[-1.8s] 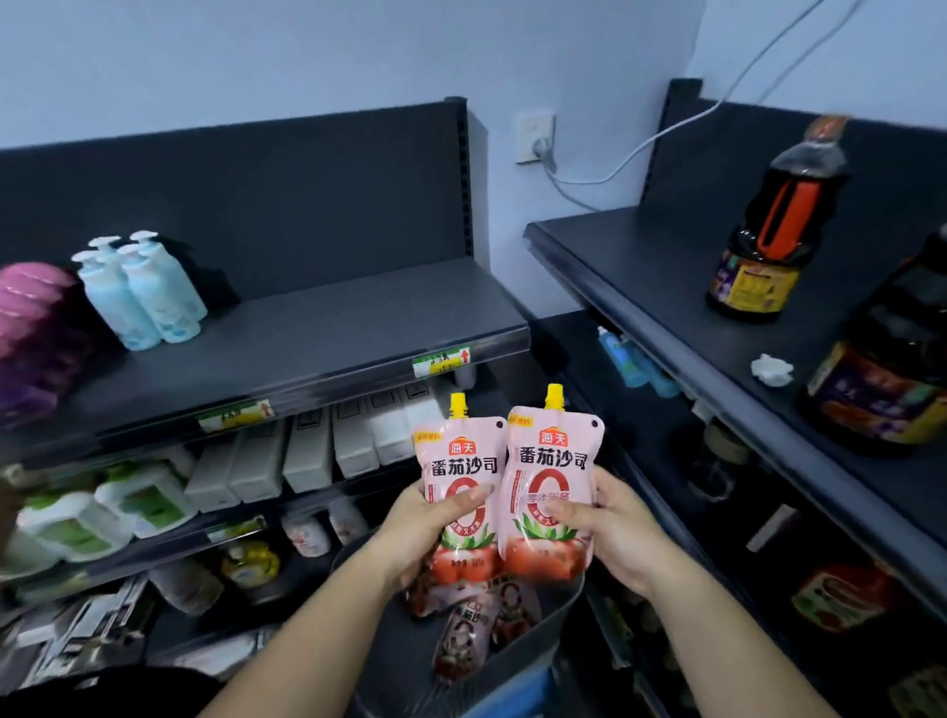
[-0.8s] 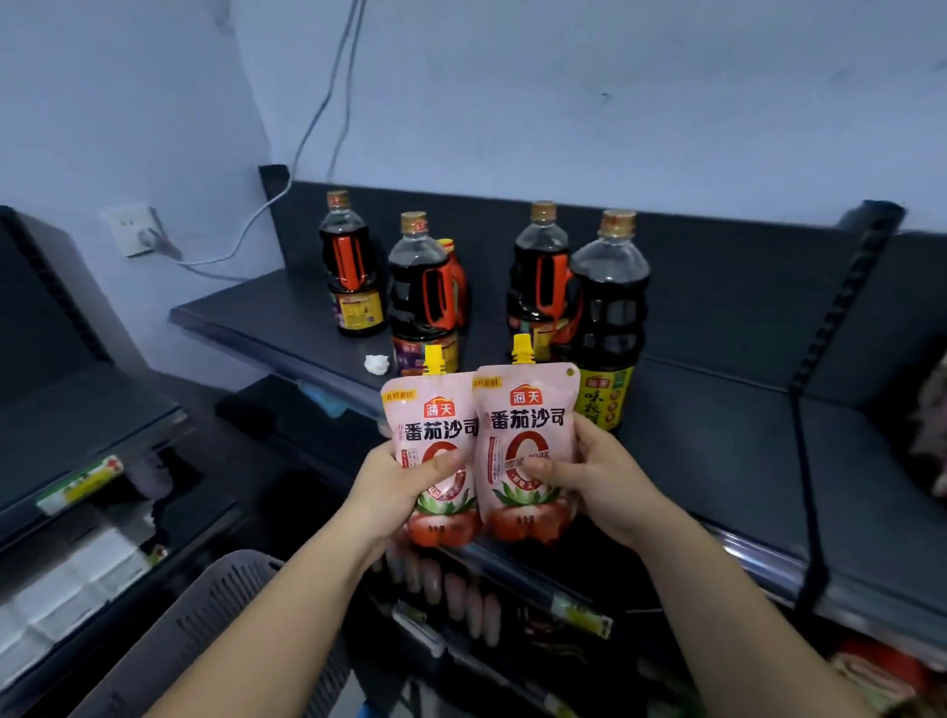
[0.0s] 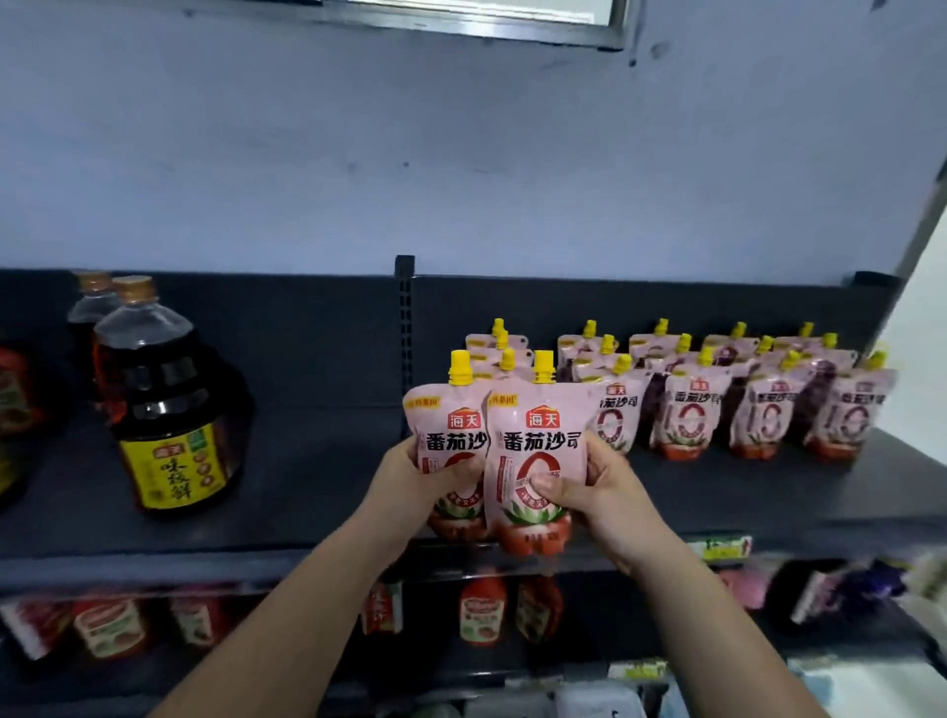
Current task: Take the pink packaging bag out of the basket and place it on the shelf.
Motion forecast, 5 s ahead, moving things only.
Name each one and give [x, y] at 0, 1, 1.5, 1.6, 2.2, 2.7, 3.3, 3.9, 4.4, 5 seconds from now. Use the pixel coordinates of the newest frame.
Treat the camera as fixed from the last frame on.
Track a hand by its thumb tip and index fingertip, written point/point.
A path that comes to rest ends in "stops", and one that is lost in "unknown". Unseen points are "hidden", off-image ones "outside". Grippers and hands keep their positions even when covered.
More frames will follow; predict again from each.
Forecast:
pink ketchup pouch: [451, 459] [522, 453] [508, 447] [507, 448] [501, 445] [504, 445] stops
pink ketchup pouch: [536, 465] [619, 450] [630, 443] [631, 441] [629, 438] [629, 440] [631, 439] [634, 443] [634, 443] hidden
left hand: [486, 467]/[477, 444] [535, 490]/[518, 443] [519, 489]/[495, 454] [520, 489]/[493, 456] [507, 490]/[489, 457] [512, 487]/[492, 457] [505, 492]/[495, 462] [469, 494]/[450, 456] [364, 559]/[328, 516] outside
right hand: [531, 483]/[532, 435] [607, 497]/[602, 456] [620, 485]/[623, 453] [620, 480]/[627, 450] [620, 477]/[625, 449] [621, 477]/[626, 452] [622, 476]/[628, 453] [661, 479]/[666, 461] [545, 516]/[554, 476] outside/[83, 694]

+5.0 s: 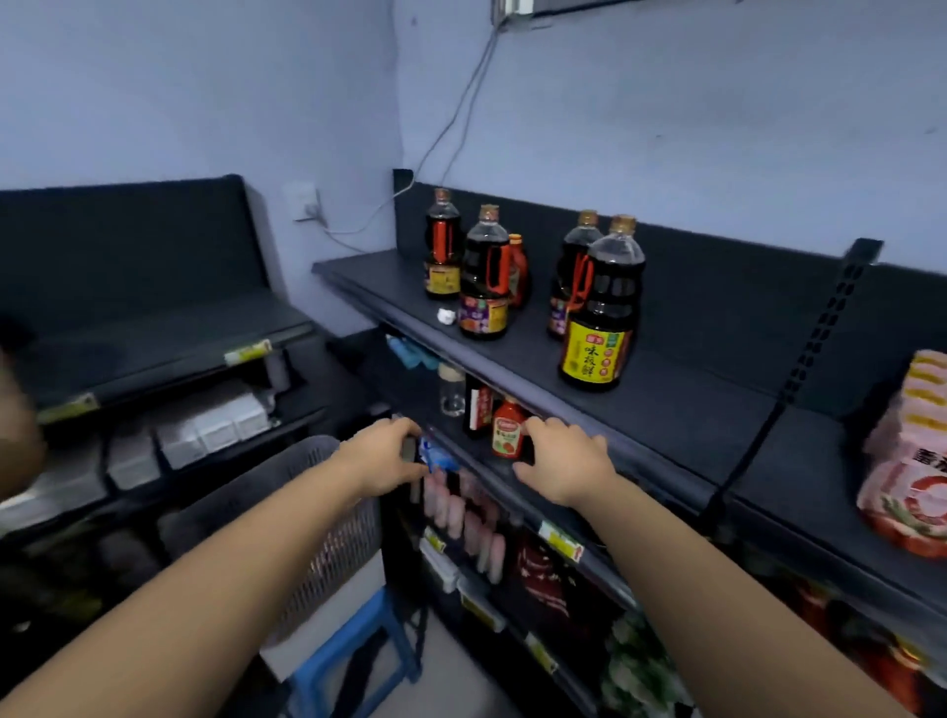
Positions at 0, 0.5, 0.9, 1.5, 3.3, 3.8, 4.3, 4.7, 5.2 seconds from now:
pink ketchup pouch: hidden [286, 534] [286, 534] [286, 534] [279, 554] [279, 534] [269, 542] [267, 543] [248, 546]
pink ketchup pouch: hidden hidden [299, 545] [299, 545] hidden [321, 516] [286, 490] stops
left hand: [428, 468]/[416, 432] [341, 509]/[311, 492] [261, 527]/[233, 515] [260, 512]/[249, 509] [285, 556]/[271, 567] [292, 522]/[287, 540] [286, 523]/[295, 545] [284, 529]/[293, 543] [256, 534]/[270, 544]
right hand: [512, 462]/[528, 438] [417, 469]/[416, 447] [328, 478]/[329, 461] [308, 471]/[312, 463] unknown

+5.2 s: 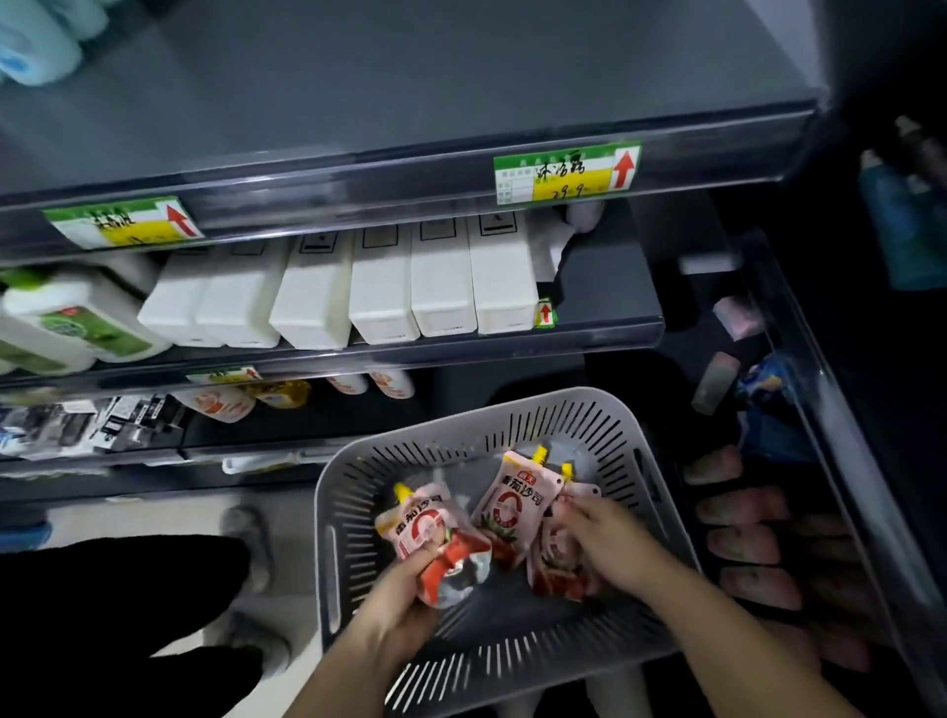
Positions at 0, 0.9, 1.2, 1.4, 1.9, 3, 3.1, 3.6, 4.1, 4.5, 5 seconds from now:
pink ketchup pouch: [435, 542] [466, 538] [468, 551] [462, 551] [442, 535] [430, 535] [439, 535] [533, 597] hidden hidden hidden
pink ketchup pouch: [513, 506] [513, 506] [513, 506] [513, 506] [516, 492] [542, 508] [553, 520] outside hidden hidden hidden
left hand: [449, 546]/[467, 545] [500, 594]/[483, 551] [479, 530]/[480, 530] [468, 518]/[469, 529] [454, 512]/[450, 516] [447, 513]/[454, 501] [460, 519]/[467, 501] [565, 617]/[565, 543] unknown
right hand: [554, 505]/[546, 527] [506, 546]/[494, 559] [483, 539]/[475, 548] [476, 537]/[473, 549] [494, 511]/[527, 521] [512, 518]/[518, 487] [504, 524]/[529, 480] [728, 704]/[786, 628] unknown

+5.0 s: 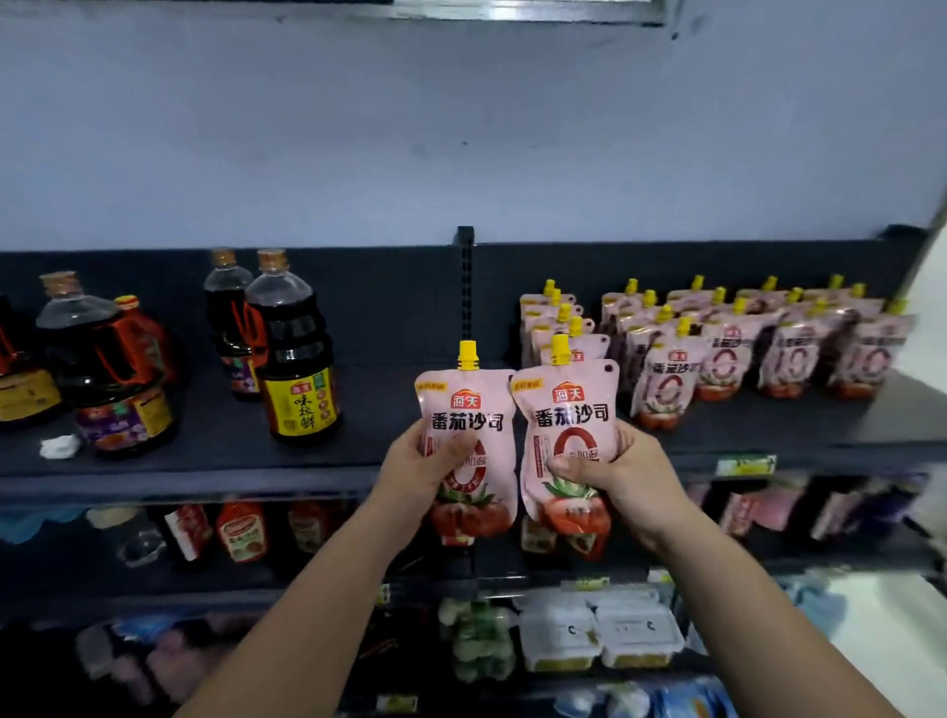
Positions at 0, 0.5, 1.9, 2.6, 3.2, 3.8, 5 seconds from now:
pink ketchup pouch: [469, 454] [774, 425] [758, 385] [735, 381] [764, 373] stops
pink ketchup pouch: [568, 456] [914, 447] [874, 374] [897, 374] [901, 347] [940, 329] [841, 377]
left hand: [478, 434]/[474, 426] [812, 408]/[775, 395] [775, 408]/[751, 374] [759, 402]/[704, 378] [910, 365]/[869, 362] [940, 359]/[915, 341] [836, 419]/[792, 377]
right hand: [551, 473]/[556, 441] [874, 464]/[868, 432] [853, 396]/[836, 378] [877, 393]/[853, 380] [881, 353]/[858, 346] [931, 386]/[920, 312] [844, 409]/[833, 404]

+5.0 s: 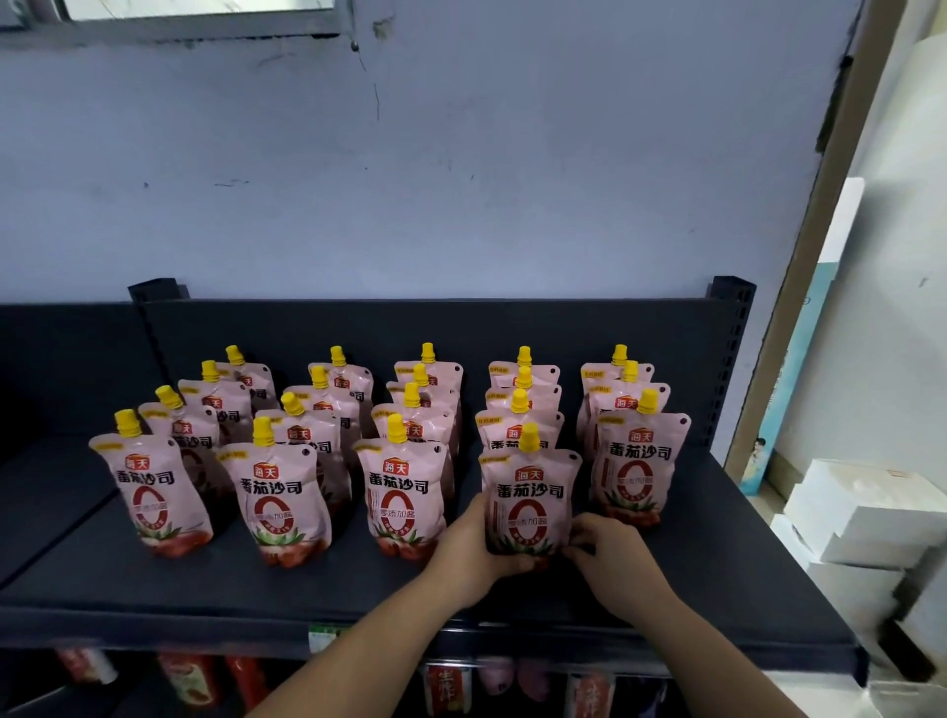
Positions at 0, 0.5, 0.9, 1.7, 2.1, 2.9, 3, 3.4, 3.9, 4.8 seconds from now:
left hand: [532, 566]/[508, 491] [519, 592]/[486, 512] [376, 615]/[358, 557] outside outside outside outside outside outside outside
right hand: [565, 547]/[558, 536] [579, 567]/[588, 561] [485, 603]/[488, 567] outside outside outside outside outside outside outside

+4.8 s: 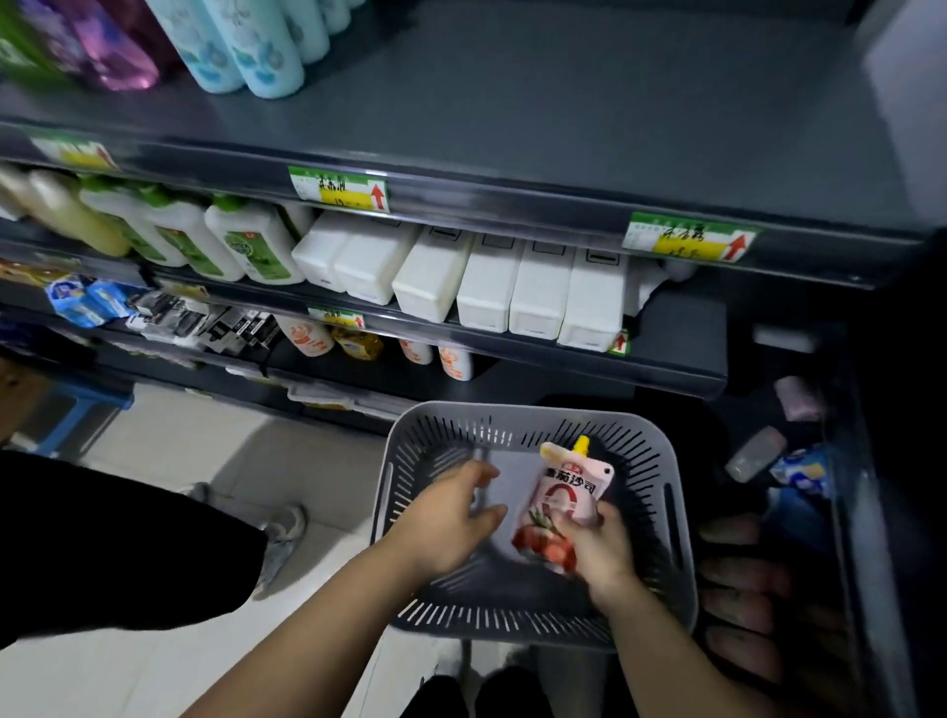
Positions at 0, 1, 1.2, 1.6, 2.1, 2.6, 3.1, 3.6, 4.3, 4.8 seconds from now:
pink ketchup pouch: [562, 506] outside hidden hidden hidden hidden hidden hidden hidden hidden
left hand: [507, 504]/[498, 465] outside outside unknown
right hand: [548, 514]/[567, 507] outside unknown

